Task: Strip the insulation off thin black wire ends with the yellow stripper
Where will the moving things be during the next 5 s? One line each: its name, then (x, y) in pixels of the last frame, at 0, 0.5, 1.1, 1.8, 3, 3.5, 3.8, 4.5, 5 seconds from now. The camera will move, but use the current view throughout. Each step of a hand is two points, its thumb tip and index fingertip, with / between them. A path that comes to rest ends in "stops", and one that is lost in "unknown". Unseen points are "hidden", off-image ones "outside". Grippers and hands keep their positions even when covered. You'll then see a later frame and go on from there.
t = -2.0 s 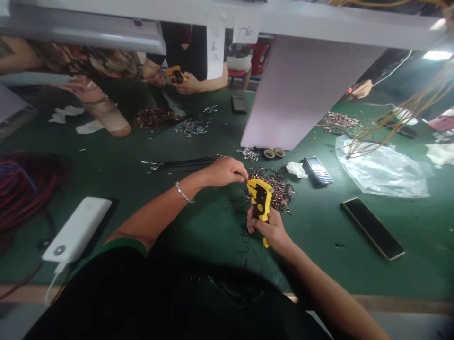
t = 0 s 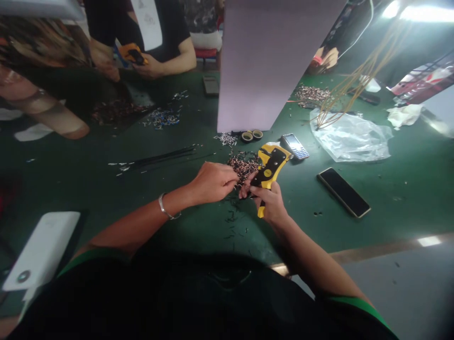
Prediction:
yellow and black wire stripper: (268, 172) (265, 173) (253, 179) (248, 180) (252, 179) stops
left hand: (232, 180)/(234, 187) (227, 173)/(228, 180) (216, 158)/(218, 166) (225, 170)/(228, 178) (233, 183)/(233, 191) (235, 184)/(232, 193) (235, 183)/(233, 193) (231, 180)/(239, 181) (223, 164)/(227, 165)
right hand: (249, 188)/(252, 180) (246, 193)/(250, 185) (240, 199)/(238, 186) (236, 203)/(233, 189) (239, 200)/(239, 195) (236, 196)/(240, 196) (236, 194)/(241, 195) (240, 191)/(242, 188) (242, 196)/(241, 186)

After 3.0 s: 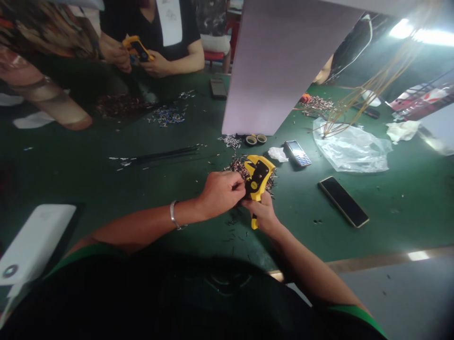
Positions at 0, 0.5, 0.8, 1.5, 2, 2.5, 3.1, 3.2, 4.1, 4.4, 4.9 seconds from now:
yellow and black wire stripper: (258, 182) (256, 183) (254, 182) (254, 180) (254, 180) (252, 184) (250, 186) (251, 187) (245, 191) stops
left hand: (238, 185)/(238, 193) (240, 186)/(236, 195) (239, 185)/(237, 195) (235, 182)/(243, 183) (228, 165)/(232, 166) (229, 165)/(231, 168) (229, 169)/(230, 174) stops
right hand: (243, 202)/(243, 198) (240, 198)/(243, 199) (240, 197)/(244, 198) (243, 194)/(245, 190) (245, 198)/(244, 188) (246, 210)/(237, 194) (243, 211)/(235, 198) (242, 211)/(235, 199) (237, 210)/(236, 203) (235, 209)/(236, 203) (234, 207)/(237, 201)

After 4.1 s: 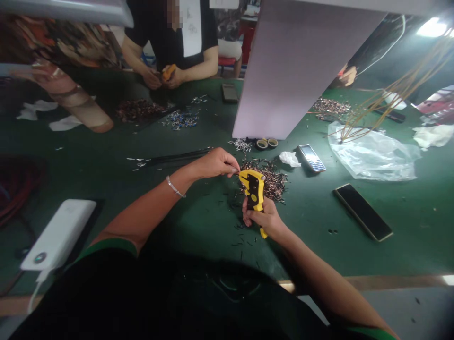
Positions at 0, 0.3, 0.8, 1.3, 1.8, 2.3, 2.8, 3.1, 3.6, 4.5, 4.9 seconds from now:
yellow and black wire stripper: (255, 195) (254, 193) (255, 192) (251, 190) (275, 183) (265, 188) (261, 189) (259, 190) (258, 193) (255, 191) (257, 190)
short thin black wire: (240, 175) (240, 173) (241, 173) (236, 171) (246, 166) (247, 168) (246, 170) stops
right hand: (246, 214)/(246, 207) (244, 213)/(246, 206) (244, 211)/(247, 204) (246, 212)/(246, 205) (262, 206)/(257, 192) (256, 214)/(248, 198) (254, 217)/(246, 200) (251, 216)/(245, 202) (247, 213)/(247, 207) (245, 210)/(248, 204) (247, 211)/(249, 203)

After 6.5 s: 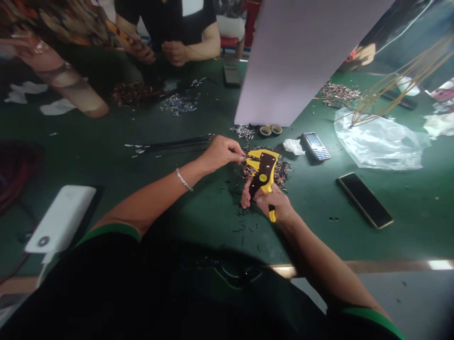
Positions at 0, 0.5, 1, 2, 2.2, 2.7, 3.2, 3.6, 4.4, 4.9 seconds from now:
right hand: (256, 201)/(249, 187) (255, 201)/(249, 187) (252, 201)/(250, 192) (249, 206)/(250, 197) (251, 205)/(250, 196) (253, 204)/(246, 189) (254, 203)/(248, 188) (254, 203)/(249, 190) (249, 202)/(249, 195) (245, 199)/(248, 193)

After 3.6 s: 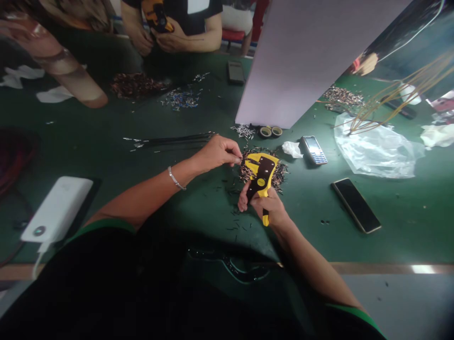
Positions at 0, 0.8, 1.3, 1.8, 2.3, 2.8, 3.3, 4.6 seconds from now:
yellow and black wire stripper: (262, 179) (260, 181) (256, 180) (269, 177) (267, 176) (275, 173) (280, 172) (252, 144)
left hand: (240, 161)/(241, 161) (240, 162)/(241, 162) (239, 163)/(239, 162) (237, 159)/(237, 160) (244, 163)/(237, 164) (243, 166)/(247, 165) (249, 176)/(259, 157) (238, 181)/(262, 154)
right hand: (251, 204)/(247, 191) (246, 202)/(246, 196) (242, 199)/(245, 193) (250, 194)/(252, 188) (253, 196)/(252, 184) (258, 193)/(254, 175) (261, 191)/(257, 173) (274, 172)/(274, 167)

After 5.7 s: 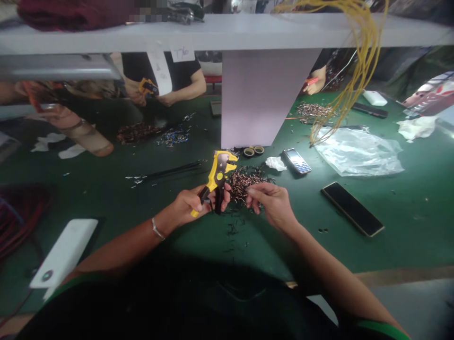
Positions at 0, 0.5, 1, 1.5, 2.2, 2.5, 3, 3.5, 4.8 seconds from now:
yellow and black wire stripper: (217, 179) (221, 195) (221, 196) (222, 197) (222, 198) (221, 198) (221, 198) (220, 197) (215, 193)
left hand: (197, 212)/(229, 192) (207, 224)/(232, 207) (209, 227)/(233, 208) (209, 227)/(233, 210) (211, 228)/(232, 213) (212, 228)/(231, 214) (212, 228)/(229, 216) (216, 227)/(228, 216) (220, 219)/(222, 212)

